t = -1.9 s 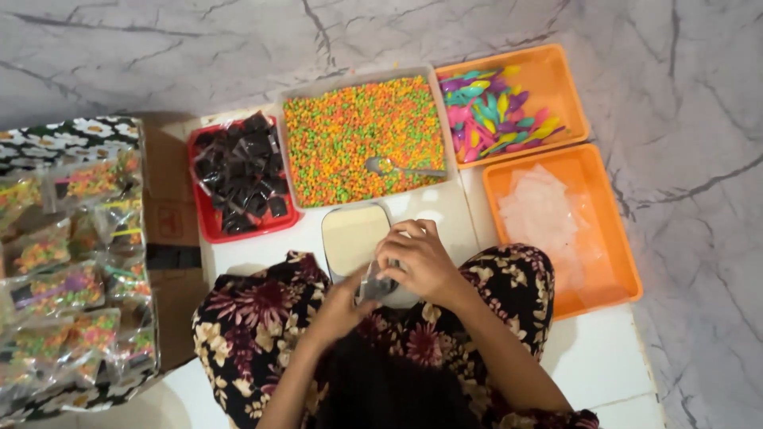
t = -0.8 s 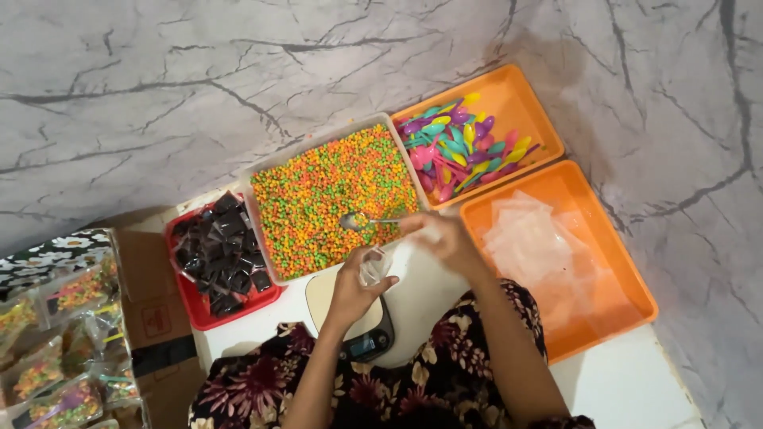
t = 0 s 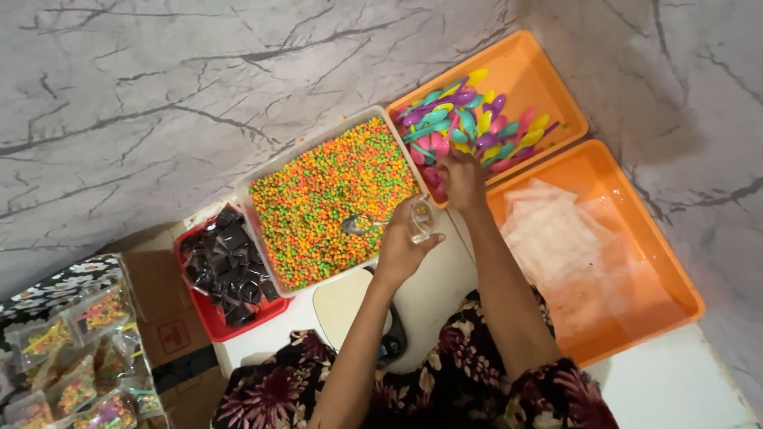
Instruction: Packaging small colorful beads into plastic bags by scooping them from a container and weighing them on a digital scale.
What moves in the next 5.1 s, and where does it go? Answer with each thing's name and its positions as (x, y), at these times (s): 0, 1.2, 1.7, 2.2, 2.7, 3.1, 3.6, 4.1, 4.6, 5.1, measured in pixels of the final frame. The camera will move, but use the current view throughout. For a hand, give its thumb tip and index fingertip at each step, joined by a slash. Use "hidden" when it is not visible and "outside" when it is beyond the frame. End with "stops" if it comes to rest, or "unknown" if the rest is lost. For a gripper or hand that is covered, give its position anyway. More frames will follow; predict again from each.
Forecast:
small clear plastic bag: (420, 219) (351, 386) (298, 373) (279, 334) (255, 335) (260, 322) (289, 247) (291, 226) (298, 225) (240, 289)
metal spoon: (370, 224) (370, 224) (370, 228) (376, 212) (309, 196) (342, 211) (329, 194) (329, 192) (282, 218) (358, 191)
pink plastic spoon: (440, 179) hidden (301, 379) (283, 341) (258, 349) (268, 330) (296, 252) (280, 251) (264, 250) (267, 253)
left hand: (443, 238)/(424, 195) (373, 392)/(359, 363) (329, 376)/(289, 336) (311, 334)/(272, 304) (287, 333)/(248, 305) (292, 322)/(250, 295) (314, 251)/(268, 225) (311, 231)/(272, 202) (319, 228)/(283, 196) (264, 285)/(223, 262)
right hand: (437, 170)/(439, 168) (367, 388)/(352, 384) (406, 237)/(397, 230) (407, 213)/(400, 209) (328, 185)/(323, 179) (354, 200)/(355, 192) (346, 166)/(348, 149) (354, 167)/(357, 151) (282, 201)/(258, 184) (378, 189)/(376, 179)

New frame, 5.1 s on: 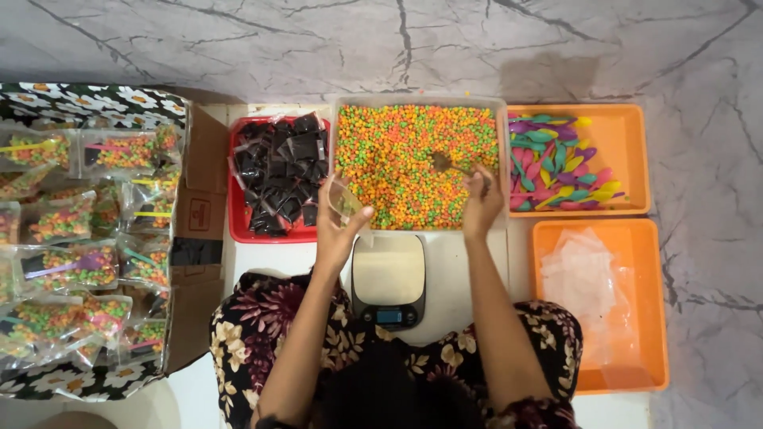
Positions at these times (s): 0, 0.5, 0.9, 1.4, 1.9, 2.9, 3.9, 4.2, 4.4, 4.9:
small clear plastic bag: (345, 203) (390, 188) (412, 178) (357, 191) (382, 194) (394, 213) (381, 249) (373, 235) (367, 225) (375, 217)
metal spoon: (457, 167) (458, 161) (442, 173) (462, 186) (453, 178) (465, 199) (438, 200) (440, 189) (439, 186) (430, 183)
pink plastic spoon: (364, 181) (363, 185) (362, 188) hidden hidden hidden (366, 253) (360, 236) (353, 227) hidden
left hand: (375, 210)/(335, 169) (408, 209)/(384, 163) (427, 189)/(414, 153) (386, 203)/(356, 162) (403, 216)/(377, 168) (401, 210)/(398, 184) (393, 263)/(367, 208) (388, 244)/(366, 200) (377, 233)/(355, 193) (385, 229)/(366, 184)
right hand: (479, 174)/(479, 165) (500, 153)/(505, 140) (462, 163)/(458, 139) (484, 184)/(484, 172) (496, 174)/(502, 162) (488, 211)/(503, 193) (450, 218)/(452, 198) (473, 210)/(469, 204) (467, 208)/(461, 196) (451, 177)/(447, 170)

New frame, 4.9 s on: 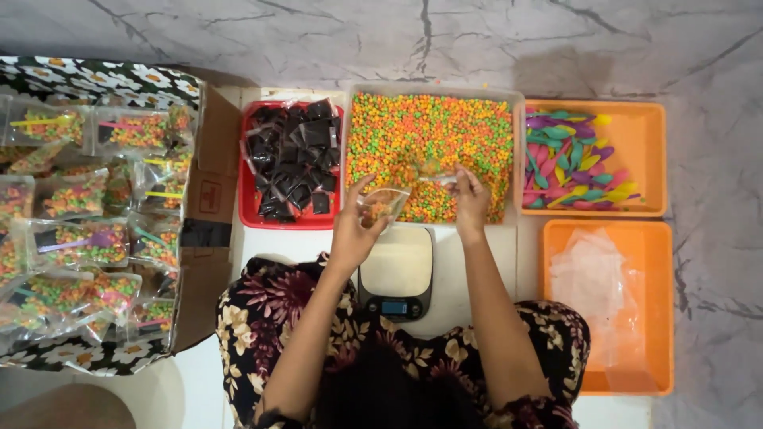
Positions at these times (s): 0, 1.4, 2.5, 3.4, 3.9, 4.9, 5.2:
small clear plastic bag: (381, 209) (416, 195) (393, 282) (393, 282) (389, 282) (244, 204) (225, 204)
metal spoon: (439, 178) (469, 188) (450, 189) stops
left hand: (392, 221)/(374, 175) (401, 176)/(409, 158) (329, 289)/(324, 271) (332, 301)/(326, 282) (334, 307)/(332, 285) (242, 166)/(231, 152) (256, 134)/(250, 113)
right hand: (460, 172)/(457, 165) (498, 196)/(518, 175) (433, 273)/(439, 265) (459, 269)/(464, 256) (427, 268)/(431, 260) (311, 200)/(310, 195) (293, 200)/(292, 194)

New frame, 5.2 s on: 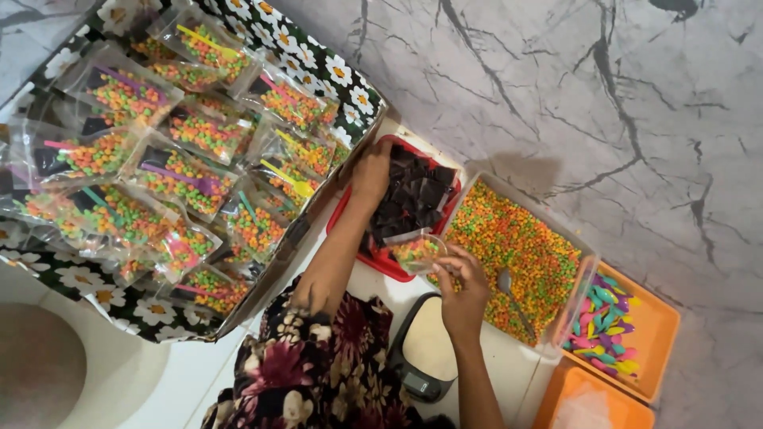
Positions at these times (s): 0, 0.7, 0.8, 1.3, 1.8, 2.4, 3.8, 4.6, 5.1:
small clear plastic bag: (416, 251) (443, 282) (455, 302) (508, 427) outside outside outside outside outside
dark sachet: hidden (413, 237) (440, 266) (493, 373) (486, 416) outside outside outside outside
left hand: (382, 163)/(389, 144) (417, 249)/(427, 236) (446, 281)/(455, 268) (493, 391)/(508, 380) (485, 426)/(499, 421) outside/(479, 394) outside outside outside
right hand: (436, 262)/(439, 257) (452, 290)/(455, 284) (455, 306)/(460, 300) (485, 390)/(499, 391) outside outside outside outside (494, 423)/(519, 408)

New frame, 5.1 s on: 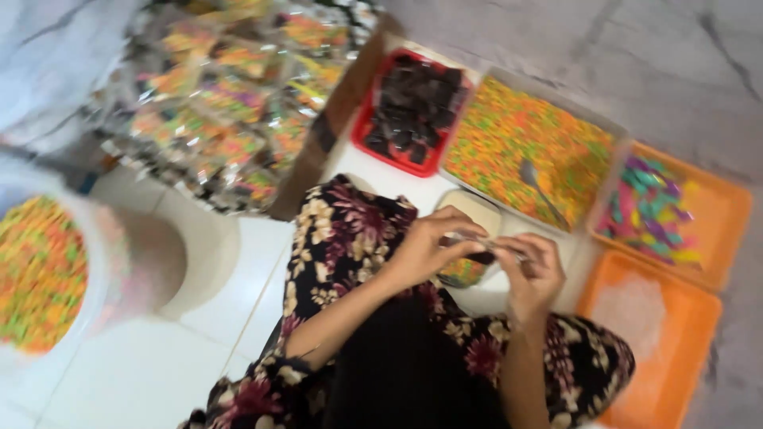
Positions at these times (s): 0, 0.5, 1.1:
small clear plastic bag: (467, 262) (301, 165) (268, 151)
dark sachet: (478, 255) (291, 156) (258, 140)
left hand: (480, 247)/(486, 234) (272, 158)/(274, 156) (241, 148)/(223, 128)
right hand: (496, 249)/(521, 236) (513, 249)/(515, 245) (502, 249)/(503, 248)

